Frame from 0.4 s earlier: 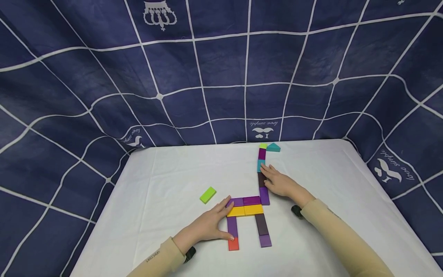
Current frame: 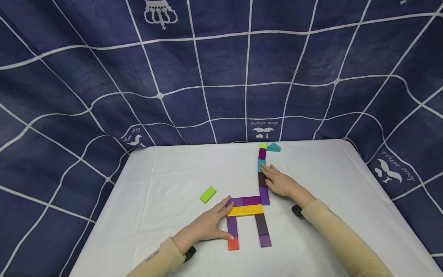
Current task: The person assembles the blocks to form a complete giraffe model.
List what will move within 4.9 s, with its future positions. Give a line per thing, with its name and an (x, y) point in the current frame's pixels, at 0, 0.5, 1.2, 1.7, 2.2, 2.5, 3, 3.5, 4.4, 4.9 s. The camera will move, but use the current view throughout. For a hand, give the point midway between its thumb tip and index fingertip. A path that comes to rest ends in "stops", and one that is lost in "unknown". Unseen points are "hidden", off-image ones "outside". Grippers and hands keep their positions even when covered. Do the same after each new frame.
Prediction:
lime green rectangular block: (208, 194) (208, 194) (208, 194) (208, 194) (208, 194) (208, 194) (208, 194) (208, 194) (216, 207) (217, 207)
right hand: (262, 176) (261, 181) (255, 224) unknown

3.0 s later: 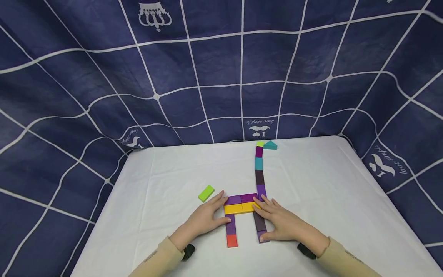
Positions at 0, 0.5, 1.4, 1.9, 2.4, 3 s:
lime green rectangular block: (206, 193) (206, 193) (213, 205) stops
left hand: (226, 210) (204, 196) (211, 211) (213, 211) (213, 211) (230, 224)

